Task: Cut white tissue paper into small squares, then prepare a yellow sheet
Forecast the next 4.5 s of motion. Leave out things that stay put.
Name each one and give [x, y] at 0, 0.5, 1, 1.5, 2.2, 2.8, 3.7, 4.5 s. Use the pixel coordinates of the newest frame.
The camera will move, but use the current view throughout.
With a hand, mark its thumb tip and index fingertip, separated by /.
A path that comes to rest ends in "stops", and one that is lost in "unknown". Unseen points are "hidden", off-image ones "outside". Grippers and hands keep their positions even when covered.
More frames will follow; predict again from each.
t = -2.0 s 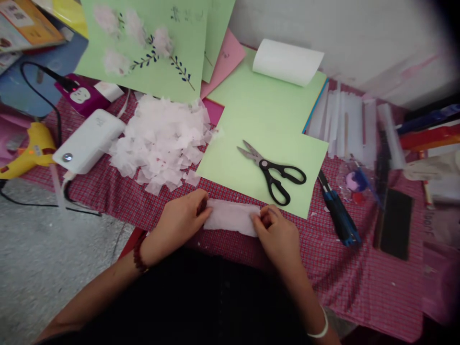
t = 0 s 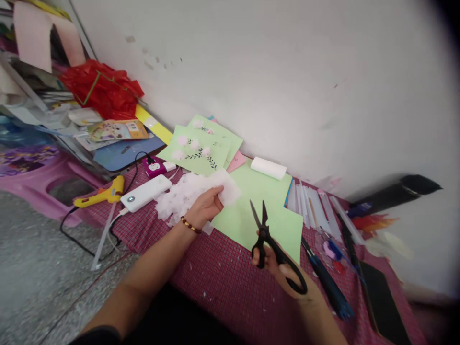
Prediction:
black-handled scissors: [267, 240] [257, 238] [262, 235] [258, 235] [258, 239] [269, 235] [282, 231] [281, 228]
white tissue paper piece: [226, 188] [228, 193] [240, 205] [239, 204] [238, 206] [250, 222] [243, 215] [256, 252]
left hand: [225, 188]/[229, 182] [227, 191]/[231, 187] [243, 211]/[243, 204] [241, 210]/[242, 201] [239, 203]/[240, 201] [254, 223]/[254, 222] [238, 225]/[242, 221] [249, 251]/[259, 251]
right hand: [283, 263]/[261, 237] [278, 255]/[250, 240] [282, 249]/[251, 232] [278, 250]/[248, 237] [277, 253]/[249, 241] [286, 249]/[263, 243] [281, 245]/[281, 234] [274, 239]/[272, 240]

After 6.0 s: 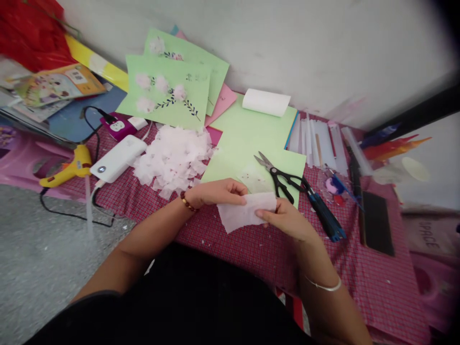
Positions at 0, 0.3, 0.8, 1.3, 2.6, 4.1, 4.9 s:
white tissue paper piece: [246, 210] [260, 188] [254, 189] [250, 187] [252, 181] [249, 188] [219, 159]
left hand: [248, 204]/[242, 205] [248, 187]/[253, 184] [245, 187]/[247, 186] [237, 175]/[239, 174] [237, 164]/[241, 163] [248, 184]/[249, 184] [221, 155]/[220, 157]
right hand: [257, 212]/[256, 213] [267, 192]/[266, 195] [263, 194]/[261, 198] [271, 193]/[269, 193] [270, 194]/[273, 193] [263, 202]/[258, 188] [288, 187]/[300, 176]

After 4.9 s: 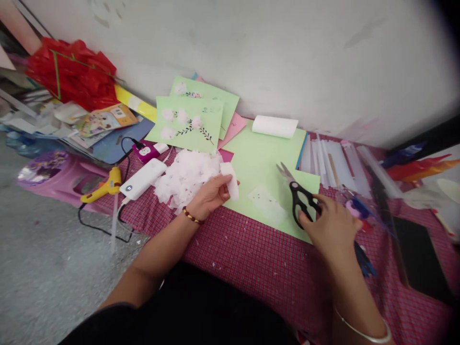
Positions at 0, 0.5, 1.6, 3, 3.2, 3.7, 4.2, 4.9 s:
black-handled scissors: [297, 192] [266, 220] [260, 221] [259, 220] [257, 220] [258, 220] [261, 217] [268, 213]
white tissue paper piece: [231, 180] [225, 176] [234, 182] [242, 200] [243, 203] [244, 202] [247, 208] [222, 191]
left hand: [233, 176]/[232, 178] [228, 172]/[226, 172] [240, 188]/[244, 177] [245, 200]/[255, 198] [239, 181]/[251, 195] [240, 186]/[250, 200] [249, 197]/[247, 214] [235, 189]/[235, 185]
right hand: [302, 209]/[315, 197] [285, 241]/[258, 221] [282, 233]/[256, 228] [281, 232]/[256, 228] [279, 231]/[255, 228] [280, 232]/[255, 231] [279, 228]/[256, 226] [288, 226]/[261, 217]

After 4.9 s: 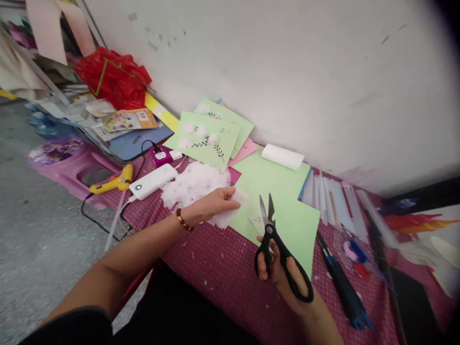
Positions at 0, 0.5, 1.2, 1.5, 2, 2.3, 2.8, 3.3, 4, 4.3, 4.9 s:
black-handled scissors: [272, 239] [227, 228] [213, 208] [209, 215] [206, 208] [211, 207] [209, 215] [206, 212] [270, 257] [307, 252] [304, 256]
white tissue paper piece: [230, 208] [211, 191] [189, 183] [193, 180] [198, 186] [200, 186] [200, 185] [199, 187] hidden hidden hidden
left hand: [243, 208]/[242, 205] [210, 207]/[212, 204] [186, 184]/[182, 182] [191, 179]/[187, 176] [197, 188]/[193, 186] [196, 187]/[195, 184] [198, 185]/[201, 176] [197, 189]/[201, 179] [241, 219]/[258, 201] [254, 209]/[260, 208] [265, 218]/[281, 203]
right hand: [289, 255]/[263, 241] [232, 244]/[223, 237] [220, 218]/[212, 219] [218, 228]/[207, 228] [209, 216]/[204, 219] [213, 216]/[205, 217] [214, 227]/[206, 229] [211, 221]/[203, 225] [291, 281]/[264, 266] [318, 272]/[294, 257] [306, 278]/[291, 259]

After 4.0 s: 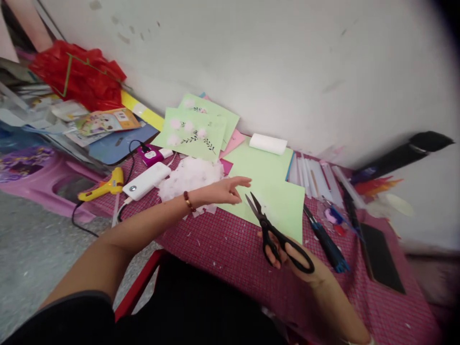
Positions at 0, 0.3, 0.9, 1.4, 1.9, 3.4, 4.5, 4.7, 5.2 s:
black-handled scissors: [268, 228] [297, 219] [295, 223] [298, 214] [286, 205] stops
white tissue paper piece with specks: [272, 213] [272, 213] [272, 213] [272, 213] [288, 214] [273, 202] [271, 207] [270, 211] [277, 213]
left hand: [239, 201]/[252, 184] [249, 192]/[253, 191] [260, 198]/[272, 183] [223, 182]/[225, 181] [267, 210]/[268, 209] [256, 199]/[259, 195] [256, 194]/[250, 196] [256, 195]/[250, 197] [257, 208]/[262, 198]
right hand: [287, 243]/[263, 238] [307, 233]/[287, 226] [298, 238]/[285, 228] [296, 223]/[292, 212] [289, 217]/[293, 206] [285, 210]/[284, 205] [291, 209]/[279, 211] [273, 220]/[273, 212] [280, 209]/[279, 210]

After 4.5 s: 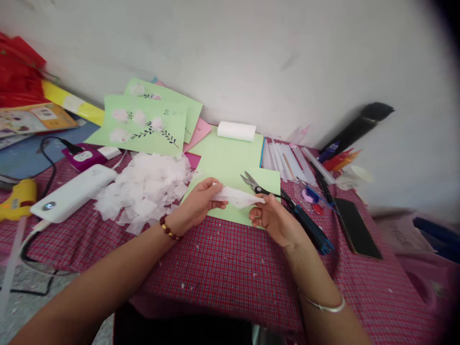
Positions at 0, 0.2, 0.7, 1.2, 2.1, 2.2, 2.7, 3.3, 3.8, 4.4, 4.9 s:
white tissue paper piece with specks: [239, 197] [240, 201] [247, 202] [244, 205] [254, 211] [254, 209] [242, 199] [243, 203] [243, 202] [240, 206] [241, 202]
left hand: [226, 185]/[219, 190] [226, 187]/[219, 191] [228, 203]/[233, 190] [219, 202]/[233, 187] [235, 226]/[251, 198] [235, 218]/[250, 200] [229, 191]/[232, 200] [223, 198]/[223, 199] [221, 196]/[223, 197] [219, 184]/[221, 203] [222, 202]/[222, 201]
right hand: [266, 196]/[254, 201] [248, 214]/[248, 204] [255, 199]/[256, 201] [254, 201]/[254, 204] [258, 198]/[263, 205] [258, 198]/[261, 205] [249, 206]/[249, 204] [266, 206]/[263, 209] [266, 208]/[266, 213] [277, 203]/[266, 220] [255, 208]/[254, 193]

